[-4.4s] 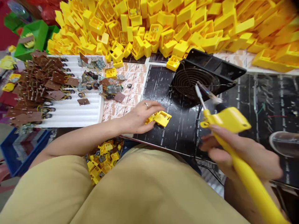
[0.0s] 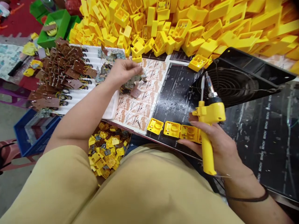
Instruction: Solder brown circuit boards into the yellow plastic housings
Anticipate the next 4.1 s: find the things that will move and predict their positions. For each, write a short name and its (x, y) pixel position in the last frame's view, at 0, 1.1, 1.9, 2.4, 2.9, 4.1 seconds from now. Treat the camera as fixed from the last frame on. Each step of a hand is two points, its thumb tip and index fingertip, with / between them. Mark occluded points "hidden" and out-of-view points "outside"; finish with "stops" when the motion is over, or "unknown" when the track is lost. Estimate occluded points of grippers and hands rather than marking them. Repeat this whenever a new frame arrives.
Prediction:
yellow soldering gun: (211, 114) hidden (185, 146) (186, 147) (204, 144) (189, 138)
yellow plastic housing: (155, 126) (162, 123) stops
yellow plastic housing: (200, 136) (212, 141) stops
left hand: (145, 69)/(143, 73) (153, 120)/(153, 121) (154, 119)/(153, 121) (154, 119)/(154, 121) (155, 120)/(153, 121) (157, 117)/(155, 118)

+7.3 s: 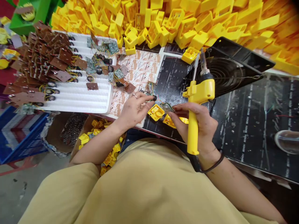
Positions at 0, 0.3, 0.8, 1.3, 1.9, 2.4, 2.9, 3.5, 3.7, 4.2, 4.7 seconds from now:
yellow soldering gun: (201, 92) (192, 96) hidden hidden (208, 146) (217, 147) (224, 141) (218, 141) (208, 140) (217, 138) (240, 126)
yellow plastic housing: (156, 113) (156, 113) (156, 120) hidden hidden hidden hidden hidden hidden hidden (160, 119)
yellow plastic housing: (170, 121) (170, 121) (170, 121) (173, 119) (173, 119) (174, 119) (173, 119) (173, 119) (173, 120) (174, 120) (159, 113)
green-faced circuit board with wires: (167, 108) (162, 109) hidden hidden hidden hidden hidden hidden hidden hidden (156, 120)
left hand: (152, 101)/(152, 98) (162, 100)/(161, 101) (159, 112)/(158, 114) (162, 116)/(161, 119) (163, 116)/(159, 119) (163, 117)/(160, 119) (163, 116)/(159, 119) (167, 112)/(165, 115) (167, 113)/(163, 116) (167, 112)/(163, 116) (167, 104)/(164, 103)
right hand: (169, 114)/(177, 108) (163, 115)/(168, 112) unknown

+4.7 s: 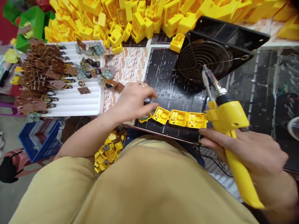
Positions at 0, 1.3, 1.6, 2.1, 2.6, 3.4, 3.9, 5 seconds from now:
yellow soldering gun: (228, 117) (248, 111) (225, 101) (161, 71) (175, 63) (177, 74) (189, 83) (229, 120)
yellow plastic housing: (147, 116) (134, 109) stops
green-faced circuit board with wires: (143, 118) (130, 106) stops
green-faced circuit board with wires: (139, 88) (139, 88) (139, 88) (141, 95) (143, 101) (145, 100) (138, 99) (148, 96)
brown circuit board: hidden hidden hidden (154, 92) (126, 70) (126, 73) stops
left hand: (152, 100)/(151, 99) (149, 91)/(150, 94) unknown
right hand: (201, 135)/(201, 131) (209, 138)/(217, 114) (194, 122)/(190, 111) (153, 99)/(154, 88) (162, 94)/(160, 85) (159, 98)/(153, 92) (159, 118)/(160, 102) (209, 138)/(237, 113)

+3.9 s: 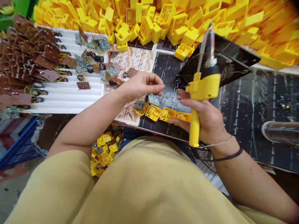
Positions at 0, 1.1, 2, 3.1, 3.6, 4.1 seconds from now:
yellow soldering gun: (205, 87) (237, 122) (201, 101) (202, 134) (215, 132) hidden
green-faced circuit board with wires: (154, 98) (160, 97) hidden hidden hidden hidden
left hand: (166, 91)/(162, 93) (160, 91)/(152, 89) (159, 112)/(158, 113) (164, 105)/(161, 108) (165, 104)/(160, 108) (167, 106)/(162, 109)
right hand: (168, 118)/(174, 103) (217, 138)/(247, 116) (174, 123)/(181, 113) (204, 146)/(207, 142) (209, 143)/(212, 144) unknown

